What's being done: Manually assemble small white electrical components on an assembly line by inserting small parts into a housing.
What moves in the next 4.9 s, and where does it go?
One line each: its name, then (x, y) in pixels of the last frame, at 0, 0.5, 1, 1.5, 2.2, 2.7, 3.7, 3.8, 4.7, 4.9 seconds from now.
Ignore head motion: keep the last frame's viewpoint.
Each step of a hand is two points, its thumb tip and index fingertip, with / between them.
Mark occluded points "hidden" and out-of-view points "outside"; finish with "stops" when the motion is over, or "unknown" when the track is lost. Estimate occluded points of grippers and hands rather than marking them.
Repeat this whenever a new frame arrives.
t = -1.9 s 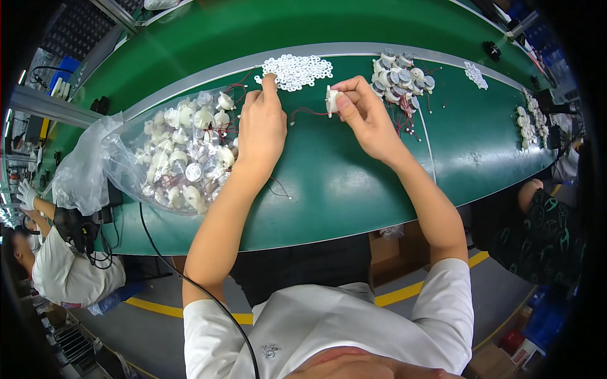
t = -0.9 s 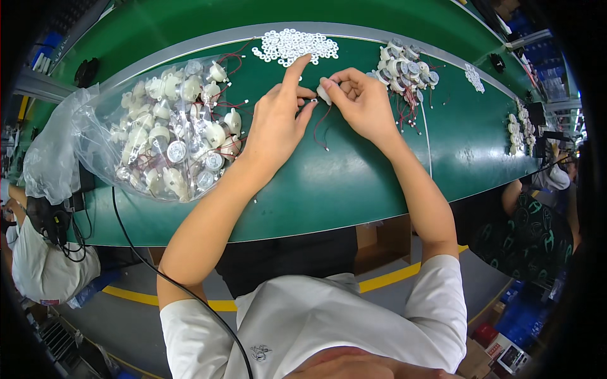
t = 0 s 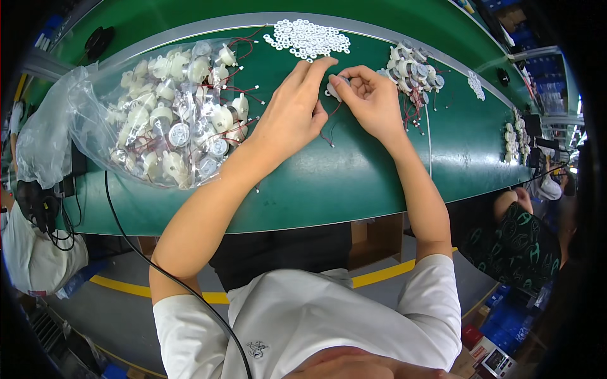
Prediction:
white round buzzer with red wires: (337, 88) (339, 85) (329, 85) (407, 56) hidden hidden hidden hidden hidden hidden
white round buzzer with red wires: (240, 107) (240, 107) (240, 107) (248, 105) (258, 103) (345, 80) (341, 85) (340, 84) (329, 81) (324, 79)
left hand: (316, 105)/(333, 62) (310, 101)/(337, 76) (303, 102)/(327, 83) (231, 120)/(242, 88) (248, 112)/(257, 88) (343, 95)/(341, 65) (315, 99)/(339, 62) (313, 98)/(339, 56) (307, 95)/(326, 74) (295, 97)/(321, 78)
right hand: (331, 82)/(339, 81) (332, 89)/(335, 76) (331, 94)/(329, 76) (400, 55)/(412, 49) (444, 56)/(445, 62) (362, 80)/(329, 75) (340, 83)/(344, 78) (338, 84)/(342, 77) (328, 83)/(323, 71) (323, 87)/(320, 75)

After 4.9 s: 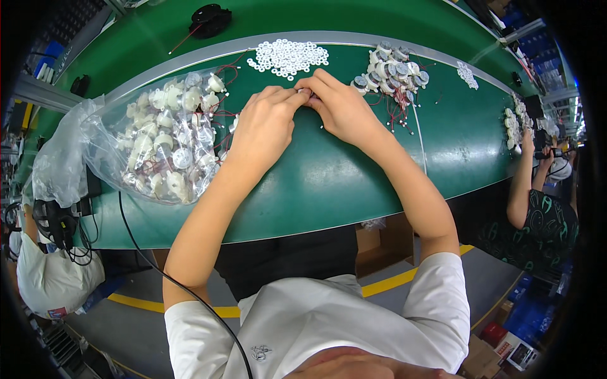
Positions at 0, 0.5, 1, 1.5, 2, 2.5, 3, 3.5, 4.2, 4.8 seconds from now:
white round buzzer with red wires: (306, 93) (307, 93) (426, 71) (413, 73) hidden hidden hidden hidden hidden hidden
white round buzzer with red wires: (234, 124) (234, 124) (248, 127) (278, 115) (322, 108) (329, 92) (329, 93) (321, 90) (318, 92) (313, 93)
left hand: (282, 114)/(304, 92) (286, 114)/(308, 91) (257, 139)/(254, 107) (278, 123)/(279, 97) (318, 119)/(320, 83) (288, 106)/(285, 59) (304, 116)/(312, 81) (310, 116)/(314, 74) (310, 114)/(316, 82) (290, 118)/(314, 89)
right hand: (308, 101)/(303, 90) (312, 103)/(308, 89) (416, 61)/(427, 65) (418, 61)/(420, 55) (326, 103)/(313, 81) (330, 86)/(320, 87) (328, 83)/(325, 86) (318, 87)/(325, 88) (315, 91)/(319, 84) (316, 103)/(315, 88)

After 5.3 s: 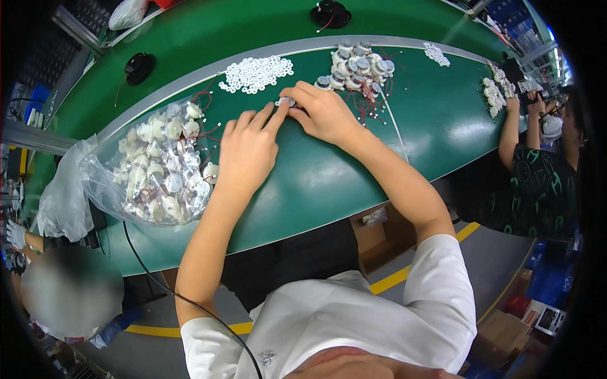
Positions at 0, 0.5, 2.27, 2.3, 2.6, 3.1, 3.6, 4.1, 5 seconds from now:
white round buzzer with red wires: (286, 101) (371, 54) hidden hidden hidden hidden hidden hidden hidden
white round buzzer with red wires: (211, 172) (217, 171) (297, 84) (294, 88) (293, 105) (288, 102) (287, 107) (285, 104) (290, 102)
left hand: (265, 136)/(281, 105) (213, 182)/(214, 160) (255, 116)/(248, 83) (255, 116)/(247, 83) (275, 116)/(258, 85) (280, 122)/(272, 88) (284, 128)/(278, 90) (283, 127)/(286, 91) (283, 117)/(278, 85)
right hand: (288, 112)/(285, 96) (363, 46)/(366, 47) (309, 82)/(284, 81) (305, 87)/(284, 84) (295, 110)/(293, 96) (293, 103)/(294, 94) (287, 104)/(294, 99) (288, 100)/(292, 94) (292, 98)/(296, 93)

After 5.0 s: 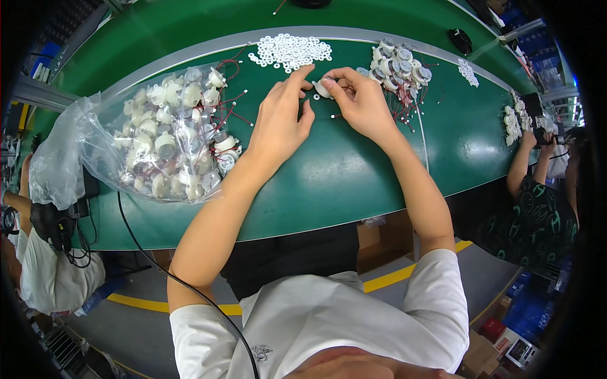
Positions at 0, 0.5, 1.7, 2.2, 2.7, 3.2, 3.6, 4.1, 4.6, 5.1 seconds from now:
white round buzzer with red wires: (324, 88) (325, 89) (318, 90) (419, 51) (403, 52) hidden hidden hidden hidden hidden
white round buzzer with red wires: (226, 163) (226, 163) (226, 163) (228, 152) (239, 155) (308, 105) (324, 92) (340, 76) (329, 92) (325, 92)
left hand: (311, 102)/(313, 67) (313, 106)/(314, 68) (290, 117)/(315, 88) (219, 174)/(231, 146) (226, 165)/(235, 146) (308, 119)/(307, 87) (327, 110)/(299, 57) (283, 95)/(286, 60) (308, 93)/(309, 71) (321, 108)/(318, 80)
right hand: (325, 84)/(328, 79) (325, 85)/(328, 78) (317, 98)/(316, 83) (413, 47)/(419, 43) (391, 44)/(398, 41) (312, 112)/(301, 74) (323, 94)/(318, 83) (344, 73)/(331, 69) (328, 86)/(331, 86) (332, 92)/(330, 82)

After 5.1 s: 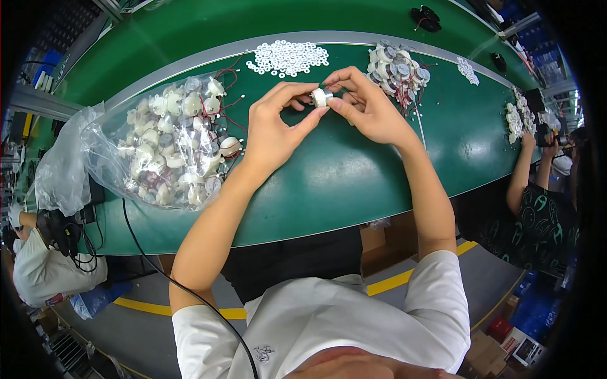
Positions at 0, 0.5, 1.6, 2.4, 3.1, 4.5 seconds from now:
white round buzzer with red wires: (322, 98) (325, 92) (317, 94) (313, 94) (416, 61) hidden
white round buzzer with red wires: (230, 147) (230, 147) (230, 147) (230, 147) (226, 148) (325, 94)
left hand: (319, 114)/(314, 86) (312, 112)/(301, 69) (305, 112)/(315, 85) (292, 121)/(316, 88) (211, 166)/(219, 139) (284, 92)/(280, 60)
right hand: (329, 97)/(326, 87) (327, 88)/(324, 90) (318, 92)/(314, 82) (315, 102)/(314, 89) (407, 52)/(412, 55) (324, 95)/(330, 88)

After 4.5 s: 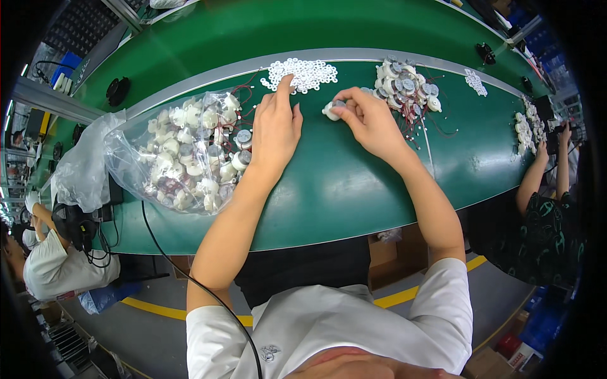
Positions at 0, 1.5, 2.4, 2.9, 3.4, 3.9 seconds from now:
white round buzzer with red wires: (335, 110) (332, 105) (328, 106) (324, 105) (413, 67) (432, 75)
white round buzzer with red wires: (244, 138) (244, 138) (244, 138) (244, 138) (240, 132) (236, 127)
left hand: (296, 107)/(292, 77) (319, 121)/(313, 79) (313, 126)/(324, 102) (300, 131)/(321, 101) (243, 151)/(244, 128) (235, 156)/(241, 133)
right hand: (334, 111)/(340, 104) (328, 101)/(336, 99) (326, 110)/(326, 100) (324, 114)/(320, 100) (405, 68)/(411, 60) (428, 62)/(430, 67)

